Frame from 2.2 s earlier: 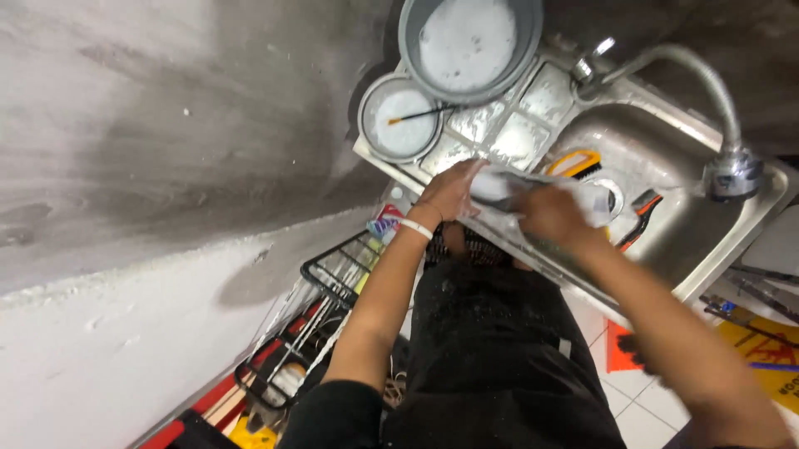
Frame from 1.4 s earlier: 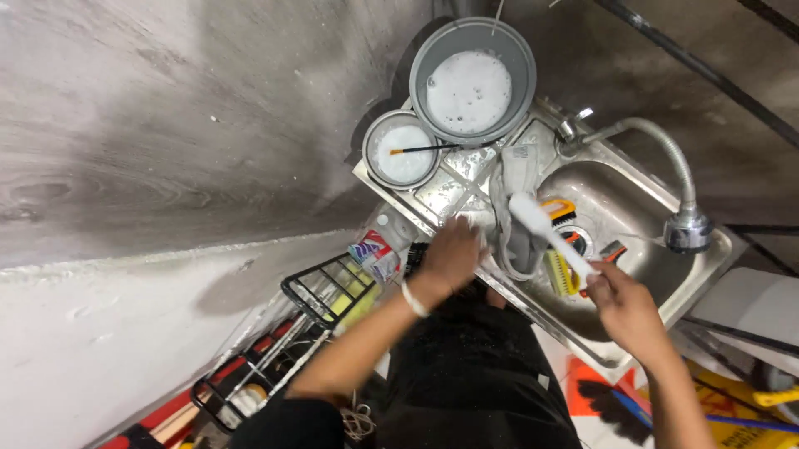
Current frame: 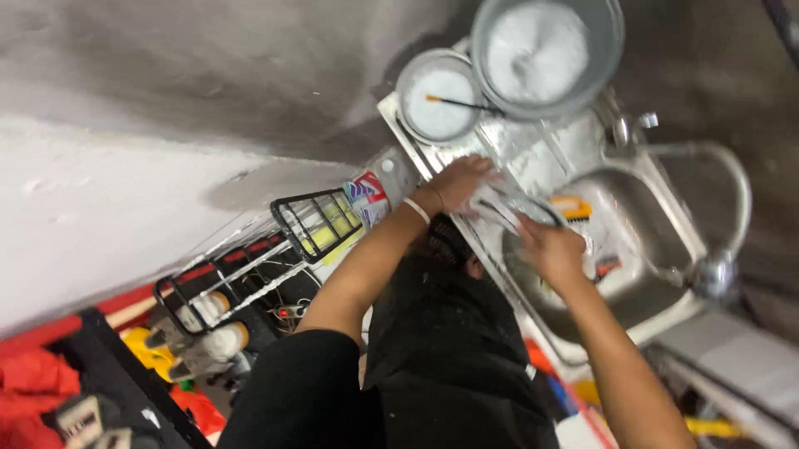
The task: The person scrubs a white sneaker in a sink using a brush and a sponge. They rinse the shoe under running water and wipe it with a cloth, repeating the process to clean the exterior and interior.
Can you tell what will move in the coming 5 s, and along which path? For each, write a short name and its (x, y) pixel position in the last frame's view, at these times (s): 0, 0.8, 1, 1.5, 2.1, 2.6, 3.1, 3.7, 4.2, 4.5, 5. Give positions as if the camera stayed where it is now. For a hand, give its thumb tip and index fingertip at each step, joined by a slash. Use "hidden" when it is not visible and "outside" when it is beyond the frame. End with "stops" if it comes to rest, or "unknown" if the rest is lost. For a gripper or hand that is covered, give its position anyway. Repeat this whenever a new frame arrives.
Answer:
white sneaker: (509, 203) (513, 199) (509, 195) (514, 204) (497, 178) (497, 186) (494, 187) (495, 194) (508, 197) stops
white long-handled brush: (512, 215) (552, 225) (511, 207) (560, 226) (594, 241) (565, 237) (573, 112) (535, 220) (524, 216) (539, 218) (528, 208)
left hand: (485, 227)/(496, 170) (475, 219)/(496, 172) (489, 212)/(501, 171) (478, 215)/(502, 170) (509, 227)/(474, 183) (553, 267)/(545, 273) (489, 192)/(458, 152) (457, 196)/(477, 148) (460, 202)/(478, 164) stops
right hand: (533, 235)/(526, 220) (569, 244)/(563, 226) (538, 222)/(535, 210) (571, 227)/(565, 225) (614, 270)/(590, 243) (551, 226)/(562, 217) (557, 92)/(561, 77) (508, 200)/(499, 189) (494, 211)/(482, 190) (504, 204)/(491, 187) (491, 195)/(483, 183)

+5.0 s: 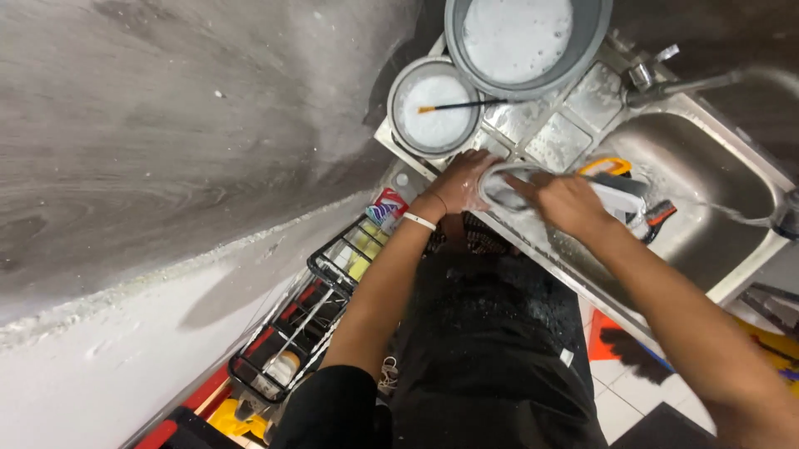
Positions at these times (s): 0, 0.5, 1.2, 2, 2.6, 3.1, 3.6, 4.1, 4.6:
white sneaker: (549, 191) (558, 189) (557, 191) (571, 189) (562, 182) (556, 181) (559, 174) (568, 178) (568, 182)
white long-handled brush: (574, 195) (573, 197) (578, 196) (575, 205) (582, 201) (595, 196) (567, 199) (572, 194) (564, 197)
right hand: (528, 193)/(515, 182) (521, 197)/(511, 188) (526, 187)/(516, 181) (521, 200)/(522, 197) (538, 199)/(537, 195) (544, 193)/(544, 194) (523, 195)/(520, 197) (535, 197)/(537, 202) (518, 192)/(513, 190)

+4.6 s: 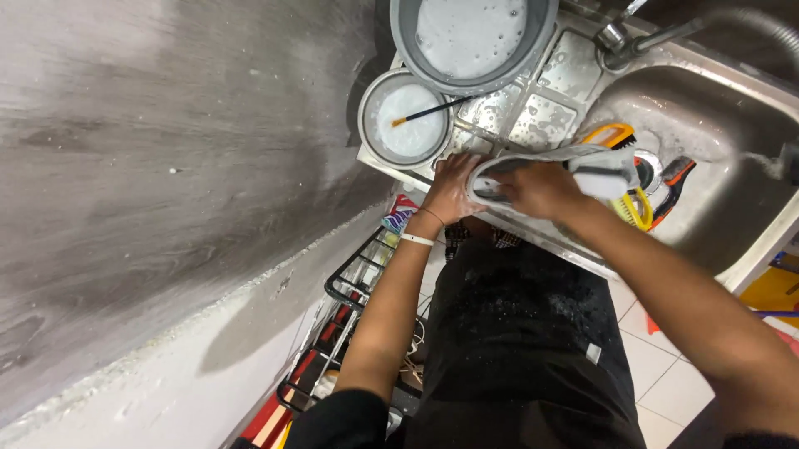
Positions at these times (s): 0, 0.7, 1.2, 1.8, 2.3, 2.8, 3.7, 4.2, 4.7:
white long-handled brush: (549, 186) (560, 193) (568, 184) (585, 184) (576, 186) (551, 183) (556, 187) (576, 164) (570, 171)
right hand: (500, 191)/(498, 188) (502, 206)/(512, 206) (518, 203)/(521, 200) (532, 194)/(541, 199) (521, 191)/(515, 184) (492, 186)/(493, 185) (496, 187)/(502, 184) (505, 189)/(522, 186) (501, 185)/(511, 184)

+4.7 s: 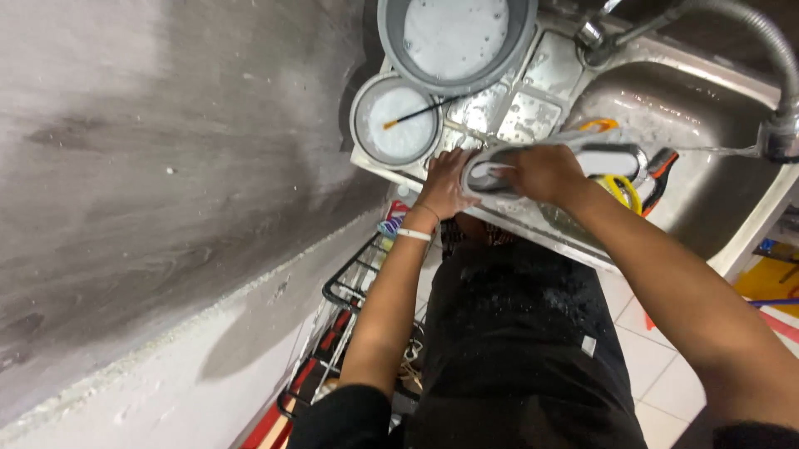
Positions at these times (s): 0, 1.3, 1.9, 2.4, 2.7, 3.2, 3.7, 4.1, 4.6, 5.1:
white sneaker: (534, 162) (545, 172) (551, 164) (535, 160) (540, 163) (546, 165) (537, 165) (547, 170) (533, 172) (526, 174)
white long-handled brush: (562, 166) (567, 192) (552, 173) (570, 163) (561, 171) (549, 188) (565, 167) (547, 189) (572, 193) (635, 181)
left hand: (483, 207)/(479, 160) (480, 203)/(479, 159) (484, 204)/(481, 158) (490, 207)/(485, 159) (492, 205)/(487, 161) (487, 205)/(483, 163) (487, 208)/(485, 160) (487, 214)/(482, 166) (477, 212)/(479, 174) (490, 225)/(470, 192)
right hand: (496, 182)/(506, 182) (518, 189)/(526, 197) (481, 177)/(501, 185) (496, 180)/(516, 183) (500, 189)/(513, 187) (493, 191)/(509, 195) (512, 185)/(521, 185) (487, 186)/(499, 188) (504, 193)/(531, 195) (565, 173)/(592, 178)

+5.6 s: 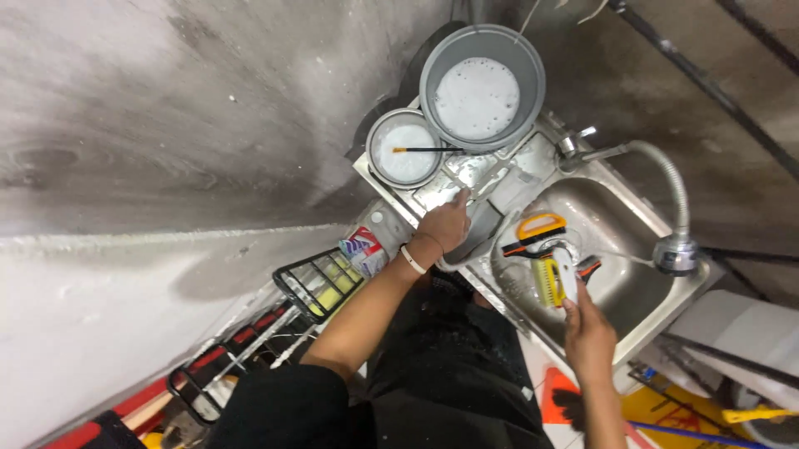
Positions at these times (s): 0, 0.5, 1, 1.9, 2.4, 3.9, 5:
white sneaker: (489, 212) (488, 241) (495, 234) (492, 231) (495, 228) (498, 228) (503, 227)
white long-handled brush: (568, 277) (522, 151) (529, 187) (557, 252) (534, 245) (534, 256) (538, 248)
left hand: (466, 220)/(465, 201) (497, 273)/(494, 259) (469, 250)/(467, 205) (459, 245)/(468, 203) (463, 243)/(469, 200) (466, 243)/(473, 198) (469, 243)/(478, 197)
right hand: (570, 303)/(580, 281) (543, 171)/(529, 143) (535, 202)/(519, 183) (543, 264)/(531, 250) (521, 249)/(504, 235) (516, 256)/(506, 230) (511, 250)/(512, 247)

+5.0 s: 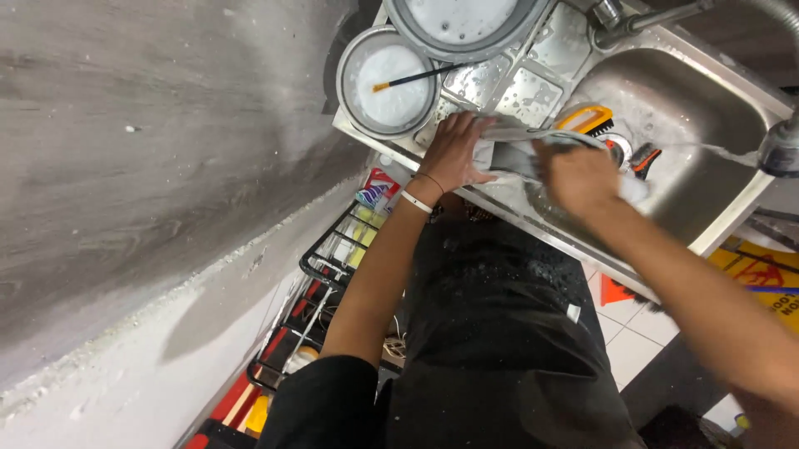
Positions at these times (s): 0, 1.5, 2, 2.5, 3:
white sneaker: (531, 153) (534, 156) (536, 168) (535, 166) (570, 170)
white long-handled brush: (581, 172) (537, 178) (586, 205) (642, 211) (616, 136)
left hand: (492, 183)/(491, 126) (486, 185)/(492, 129) (482, 159)/(494, 136) (487, 187)/(489, 130) (522, 185)/(569, 180)
right hand: (548, 184)/(547, 177) (515, 184)/(518, 178) (548, 198)/(536, 186) (616, 201)/(606, 186) (621, 153)/(617, 145)

